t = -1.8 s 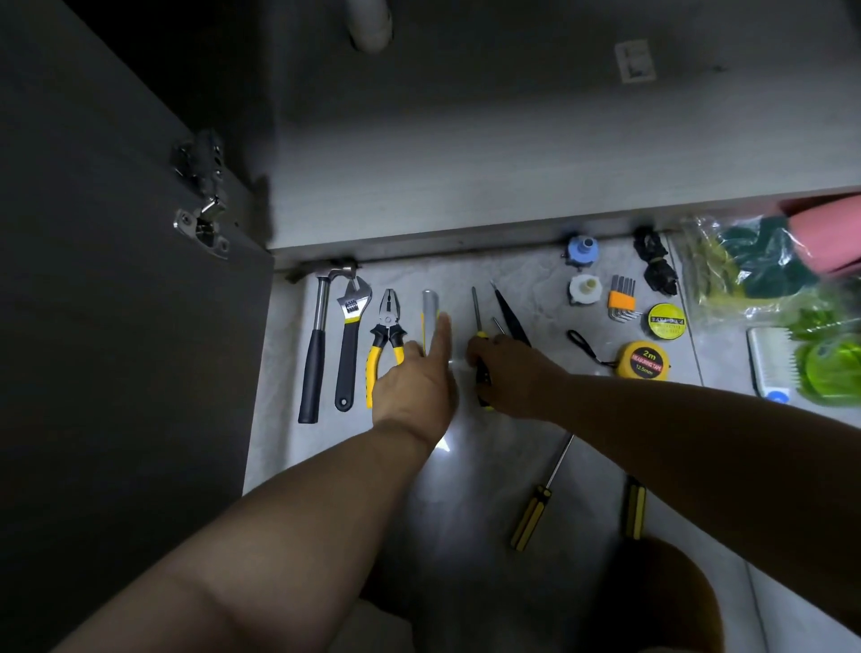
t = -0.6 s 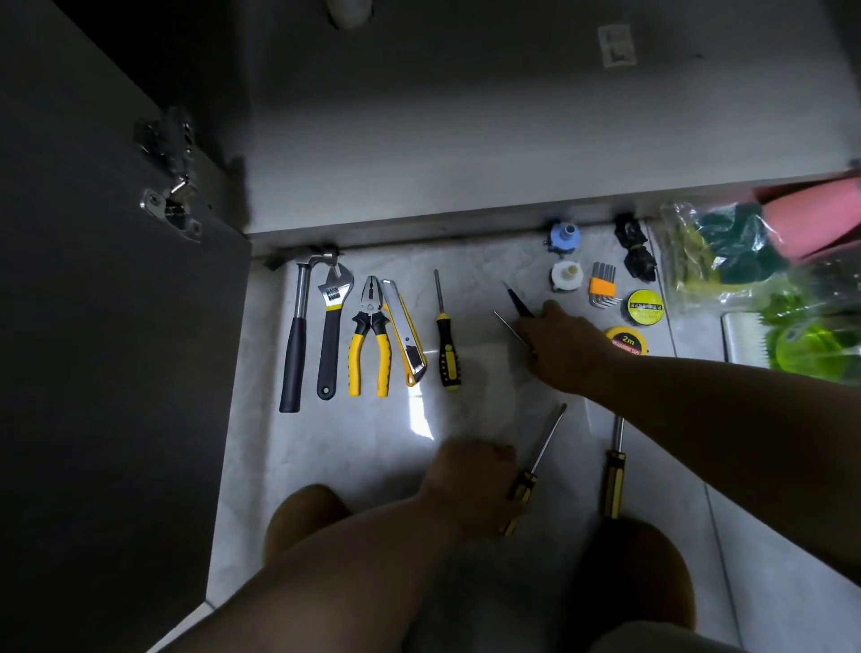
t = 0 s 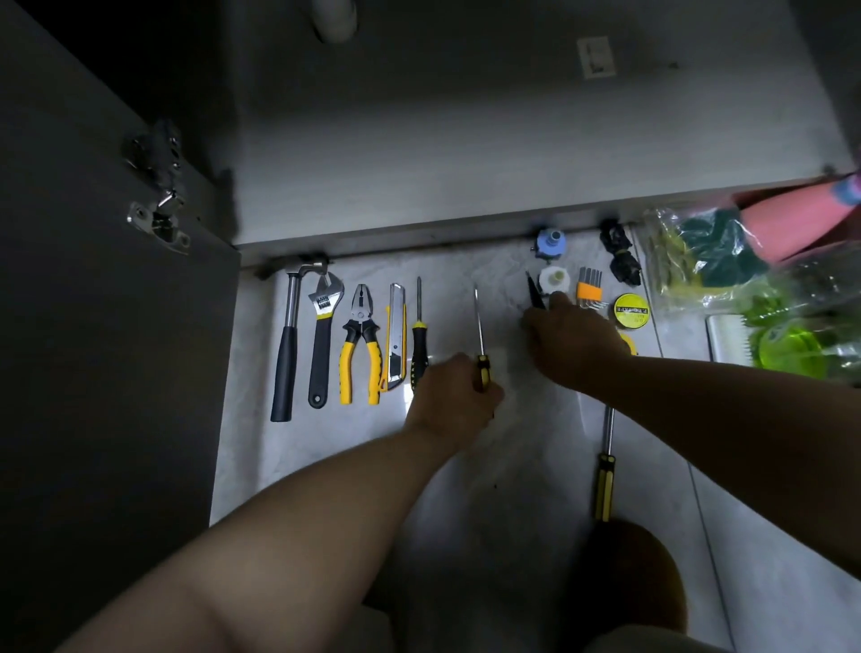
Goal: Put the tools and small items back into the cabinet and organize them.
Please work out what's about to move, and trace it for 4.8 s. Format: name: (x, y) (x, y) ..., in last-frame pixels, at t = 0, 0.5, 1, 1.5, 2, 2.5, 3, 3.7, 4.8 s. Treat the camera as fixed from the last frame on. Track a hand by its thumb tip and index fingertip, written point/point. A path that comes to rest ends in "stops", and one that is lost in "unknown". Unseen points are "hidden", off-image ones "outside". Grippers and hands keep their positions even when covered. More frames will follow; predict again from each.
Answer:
yellow utility knife: (396, 338) (395, 306) (393, 313) stops
screwdriver with black, yellow-dotted grip: (420, 335) (418, 311) stops
long yellow-and-black striped screwdriver: (482, 355) (479, 349) (466, 327) (466, 327) (455, 329) (443, 330) stops
long yellow-and-black striped screwdriver: (607, 456) (607, 456) (607, 456) (607, 456) (607, 456) (607, 456) (598, 451) (470, 303) (480, 325)
small yellow-and-black screwdriver: (535, 345) (549, 349) (535, 345) (521, 340) (485, 342) (472, 345) (473, 345) (476, 368) (522, 302)
left hand: (495, 389)/(480, 396) (421, 349)/(422, 336) (405, 372)/(411, 336) (435, 359)/(444, 326) (453, 379)/(464, 337) (443, 388)/(457, 337) (469, 385)/(476, 339) (476, 320)/(478, 315) (490, 363)/(480, 348)
right hand: (533, 334)/(537, 324) (494, 387)/(500, 381) (483, 344)/(502, 346) (535, 359)/(540, 353) (483, 357)/(498, 351) (500, 374)/(516, 376) (597, 467)/(602, 460) (476, 297)/(477, 329) (472, 334)/(488, 355)

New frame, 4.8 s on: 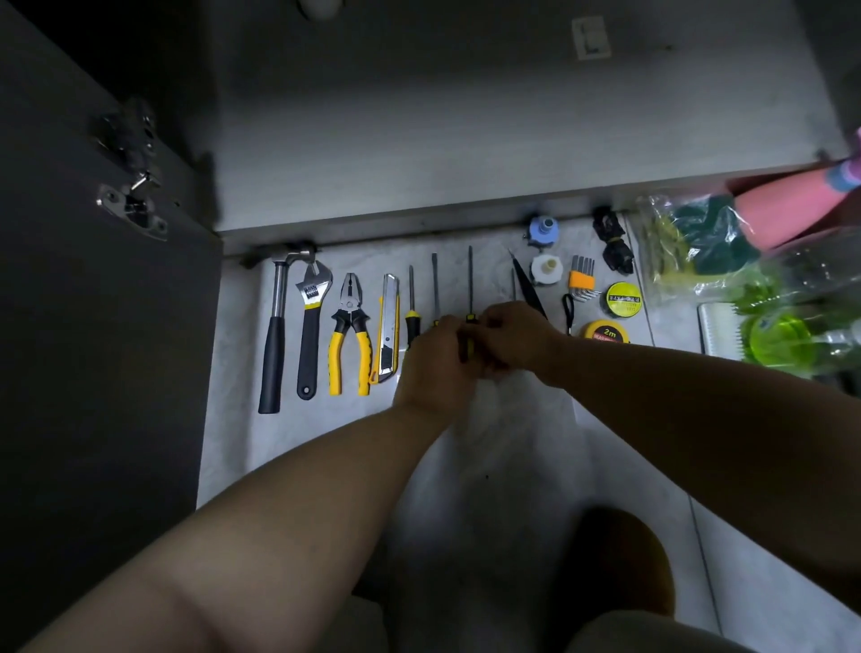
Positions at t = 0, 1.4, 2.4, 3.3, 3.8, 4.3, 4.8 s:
long yellow-and-black striped screwdriver: (471, 314) (463, 320) (463, 320) (463, 320) (462, 296) (464, 319) (464, 319)
small yellow-and-black screwdriver: (514, 291) (511, 319) (503, 315) stops
black tweezers: (529, 289) (529, 289) (520, 281) (514, 309) (525, 310) stops
yellow tape measure: (605, 334) (605, 334) (605, 334) (605, 334) (593, 336) (577, 344) (571, 341)
left hand: (482, 353)/(472, 338) (445, 377)/(437, 318) (444, 378)/(434, 316) (448, 372)/(444, 313) (484, 368)/(478, 315) (552, 383)/(578, 347) (542, 384)/(570, 331)
right hand: (464, 324)/(480, 345) (514, 340)/(526, 329) (509, 324)/(523, 307) (514, 365)/(506, 330) (606, 360)/(591, 321) (578, 363)/(579, 314) (581, 292)/(583, 253)

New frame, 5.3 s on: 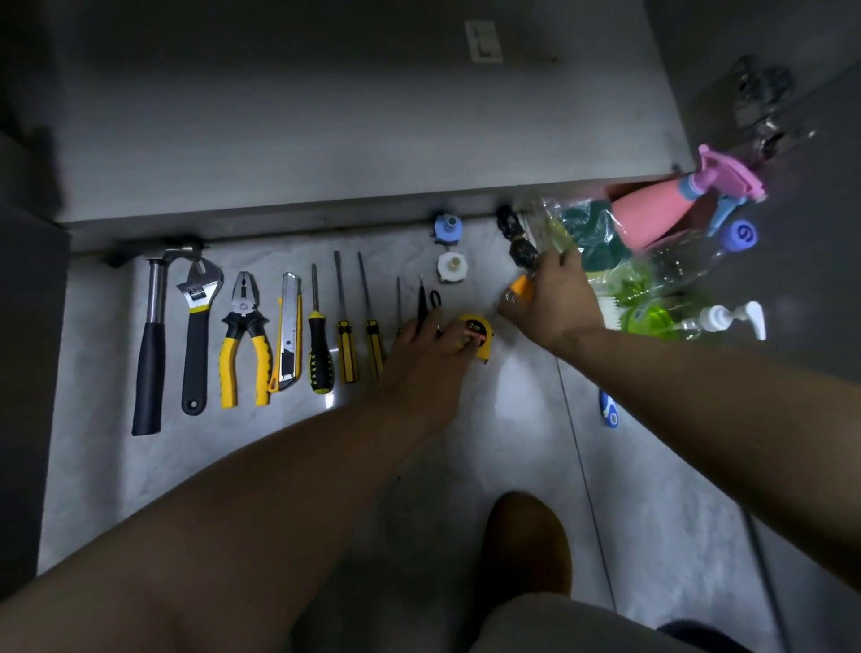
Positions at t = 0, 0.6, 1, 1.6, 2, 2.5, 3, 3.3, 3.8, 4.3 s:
claw hammer with black handle: (153, 335) (153, 335) (153, 335) (153, 335) (153, 335) (153, 335) (153, 335) (144, 318) (158, 336) (145, 305)
yellow tape measure: (472, 335) (475, 323) stops
hex key set in orange holder: (519, 288) (520, 335) (514, 343) stops
clear plastic bag of sponges: (584, 241) (569, 249) (559, 233) (586, 227) (584, 228) (589, 234) (585, 228) stops
left hand: (449, 380)/(475, 329) (455, 375)/(478, 312) (456, 377)/(477, 312) (459, 379)/(478, 311) (454, 379)/(478, 310) (452, 375)/(481, 310) (250, 353)/(265, 354) (155, 380)/(138, 347) (165, 378)/(158, 362) (170, 383)/(196, 352)
right hand: (501, 304)/(540, 267) (504, 335)/(545, 328) (545, 301)/(553, 263) (574, 262)/(602, 219) (559, 295)/(564, 253) (553, 310)/(548, 269) (391, 352)/(386, 334) (310, 382)/(304, 376) (311, 368)/(305, 367) (252, 303)/(294, 330)

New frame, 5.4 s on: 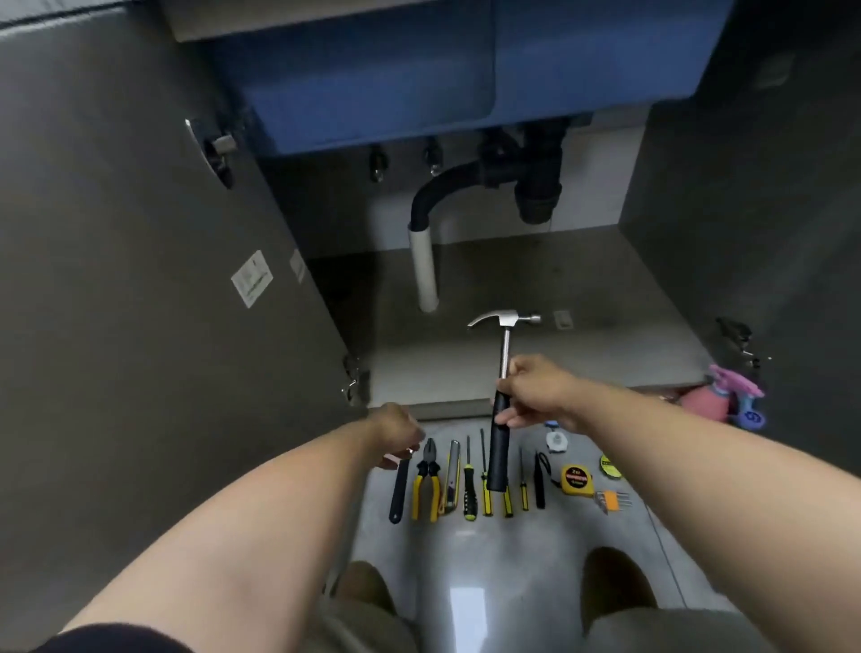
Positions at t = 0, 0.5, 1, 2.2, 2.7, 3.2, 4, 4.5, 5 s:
claw hammer with black handle: (502, 397) (454, 399) (458, 402) (434, 339) (394, 352) (380, 341) (374, 344) stops
adjustable wrench: (401, 482) (402, 472) (403, 477) (455, 354) (474, 379) (463, 377) (465, 389) (463, 388) (465, 365)
left hand: (419, 429)/(419, 437) (403, 471)/(397, 465) (400, 482)/(404, 481) (434, 358)/(444, 355) (396, 370)/(399, 357) (387, 369)/(376, 347) (378, 362)/(374, 346) (380, 363)/(377, 343) (467, 381)/(455, 360)
right hand: (501, 381)/(506, 383) (449, 387)/(454, 388) (455, 394)/(460, 394) (455, 346)/(445, 344) (473, 371)/(472, 376) (461, 370)/(455, 372) (464, 382)/(458, 384) (463, 381)/(456, 382) (464, 361)/(462, 361)

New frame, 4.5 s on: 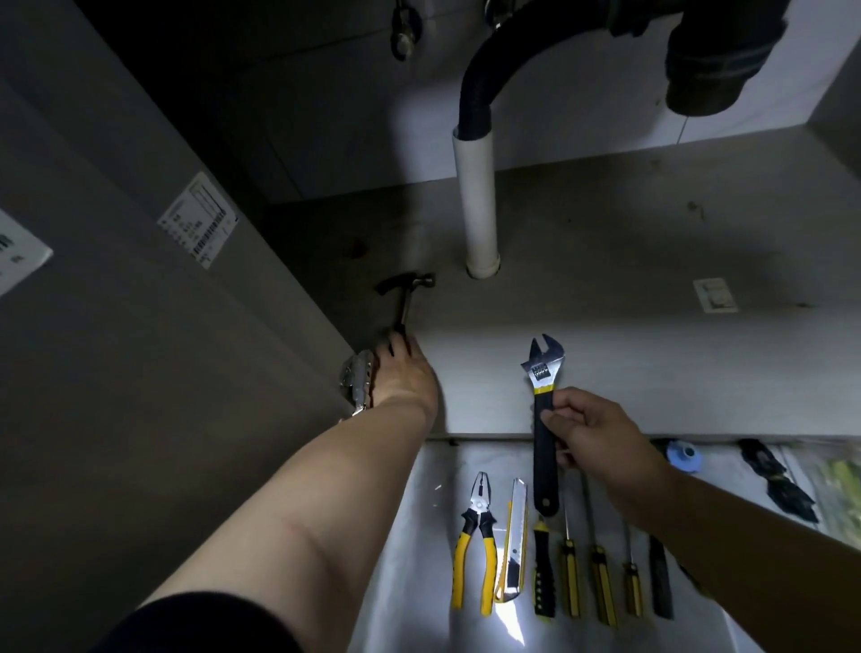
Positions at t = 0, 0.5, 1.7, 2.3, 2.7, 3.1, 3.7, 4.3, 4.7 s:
adjustable wrench: (543, 423) (549, 383) (430, 339) stops
yellow-handled pliers: (478, 533) (478, 533) (478, 533) (478, 533) (478, 533) (479, 530) (498, 524) (496, 399) (458, 350)
left hand: (408, 363)/(404, 329) (557, 423)/(532, 373) (436, 395)/(442, 347) (419, 387)/(430, 348) (418, 412)/(433, 368) (479, 539)/(459, 519) (515, 574)/(488, 534) (523, 442)/(485, 404) (470, 374)/(449, 368)
right hand: (546, 413)/(534, 416) (549, 381)/(545, 379) (541, 487)/(549, 393) (541, 489)/(549, 394) (549, 480)/(549, 395) (559, 505)/(540, 494) (504, 540)/(514, 558) (537, 439)/(530, 436) (546, 471)/(542, 401)

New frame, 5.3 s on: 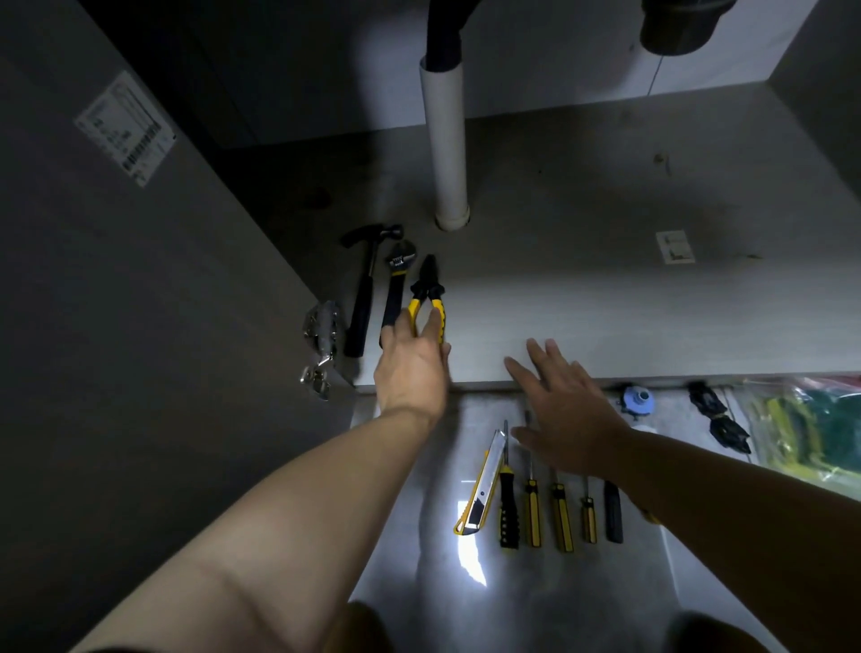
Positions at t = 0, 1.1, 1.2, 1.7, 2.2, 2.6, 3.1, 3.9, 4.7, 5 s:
yellow utility knife: (482, 483) (486, 468) (477, 464) (457, 444) (462, 295) (462, 295) (472, 298) (475, 299) (461, 303) (461, 303)
screwdriver with black, yellow-dotted grip: (507, 485) (503, 487) (502, 486) (495, 493) (521, 334) (500, 309) (506, 304) stops
left hand: (441, 342)/(435, 305) (486, 496)/(474, 475) (483, 498)/(468, 476) (456, 478)/(450, 455) (476, 322)/(464, 310) (483, 323)/(469, 301) (471, 344)/(469, 322) (488, 347)/(483, 307) (450, 357)/(448, 298) (415, 353)/(442, 291)
right hand: (508, 424)/(509, 349) (506, 511)/(513, 501) (499, 511)/(510, 497) (492, 519)/(508, 528) (518, 357)/(528, 369) (508, 329)/(504, 330) (508, 325)/(523, 324) stops

